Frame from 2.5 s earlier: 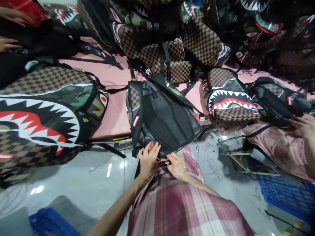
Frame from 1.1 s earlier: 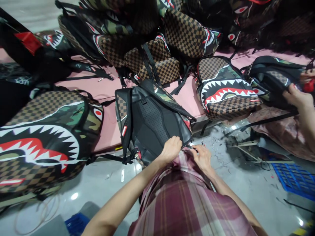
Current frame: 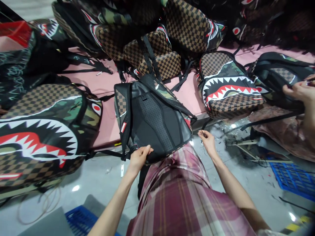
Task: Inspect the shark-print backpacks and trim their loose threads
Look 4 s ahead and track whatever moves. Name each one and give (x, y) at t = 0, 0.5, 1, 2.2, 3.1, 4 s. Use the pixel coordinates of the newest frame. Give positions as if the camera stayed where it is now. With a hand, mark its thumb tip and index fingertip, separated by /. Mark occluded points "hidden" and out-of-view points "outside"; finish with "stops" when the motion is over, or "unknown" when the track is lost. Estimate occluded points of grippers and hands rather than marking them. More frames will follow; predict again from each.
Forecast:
checkered camo shark-print backpack: (153, 120) (154, 119) (154, 119) (152, 130) stops
small black thread snips: (203, 134) (197, 120) (193, 122) hidden (177, 139) (202, 131)
left hand: (152, 147)/(155, 153) (142, 151)/(138, 159) (132, 149)/(132, 156) (119, 155)/(119, 156) (151, 153)/(152, 158) (141, 166)/(140, 159)
right hand: (198, 133)/(198, 131) (189, 122)/(193, 125) (188, 123)/(192, 124) (190, 119)/(192, 117) (171, 140)/(175, 143) (190, 129)/(189, 128)

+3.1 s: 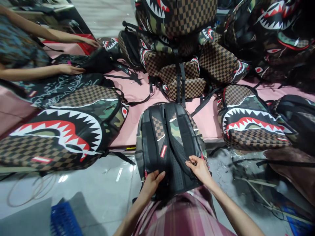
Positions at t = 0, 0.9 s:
small black thread snips: (193, 163) (220, 160)
left hand: (166, 171)/(164, 176) (153, 183)/(151, 174)
right hand: (187, 162)/(191, 166) (208, 154)/(205, 152)

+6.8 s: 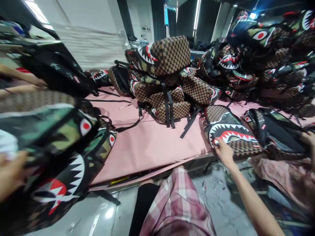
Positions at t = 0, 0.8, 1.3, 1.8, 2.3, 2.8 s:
checkered camo shark-print backpack: (230, 133) (203, 157) (158, 181) (160, 178) (161, 179) (162, 177)
small black thread snips: (216, 144) (208, 164) (201, 181) (194, 177) (183, 184) (184, 185)
right hand: (215, 147)/(214, 140) (176, 180)/(177, 181) (195, 183)/(191, 181) (190, 180)/(189, 177) (185, 188)/(180, 178) (181, 187)/(181, 187)

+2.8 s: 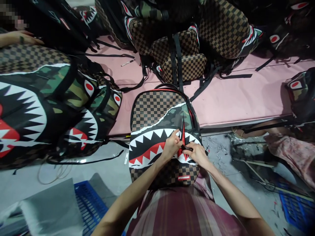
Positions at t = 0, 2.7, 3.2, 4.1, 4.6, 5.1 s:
checkered camo shark-print backpack: (164, 139) hidden (162, 132) (164, 141) (167, 138) (164, 138)
small black thread snips: (187, 149) hidden hidden hidden (201, 110) (211, 114)

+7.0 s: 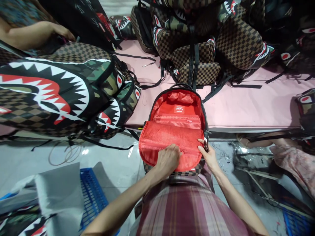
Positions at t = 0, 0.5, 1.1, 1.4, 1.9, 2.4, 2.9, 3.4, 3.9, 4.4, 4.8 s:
small black thread snips: (206, 144) (208, 143) (209, 146) (210, 146) (207, 149) (206, 149) (208, 149) (209, 147) (189, 111) stops
left hand: (179, 152)/(178, 154) (147, 145)/(144, 143) (172, 160)/(173, 147) (199, 183)/(198, 157) (197, 126)/(195, 123) (195, 124)/(193, 126) (200, 126)/(197, 123) (165, 119)/(161, 120) (179, 120)/(184, 118) stops
right hand: (199, 146)/(198, 141) (200, 145)/(199, 139) (201, 145)/(199, 141) (202, 146)/(198, 143) (201, 148)/(197, 146) (200, 148)/(196, 146) (201, 147)/(197, 146) (202, 147)/(198, 146) (191, 112)/(191, 111) (191, 115)/(192, 114) (191, 115)/(191, 114)

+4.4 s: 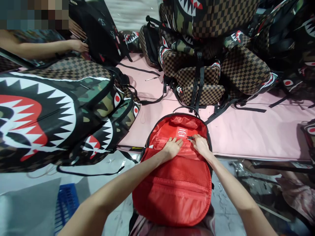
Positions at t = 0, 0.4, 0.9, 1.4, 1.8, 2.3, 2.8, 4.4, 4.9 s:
checkered camo shark-print backpack: (175, 167) (175, 167) (175, 166) (176, 164) (179, 162) (179, 163) (180, 163) (180, 168) (179, 168)
small black thread snips: (190, 139) (190, 139) (190, 139) (195, 133) (197, 137) (194, 139) (192, 138) hidden (167, 131)
left hand: (178, 147)/(185, 144) (178, 146)/(184, 144) (178, 146)/(184, 144) (182, 141)/(182, 140) (187, 139)/(187, 139) (185, 137)/(185, 137) (188, 137)/(188, 137) (171, 146)/(174, 142) (163, 140)/(160, 136)
right hand: (192, 141)/(192, 139) (192, 141)/(192, 139) (192, 141)/(191, 138) (193, 134)/(192, 131) (197, 139)/(197, 137) (195, 140)/(194, 139) (194, 138)/(193, 139) unknown

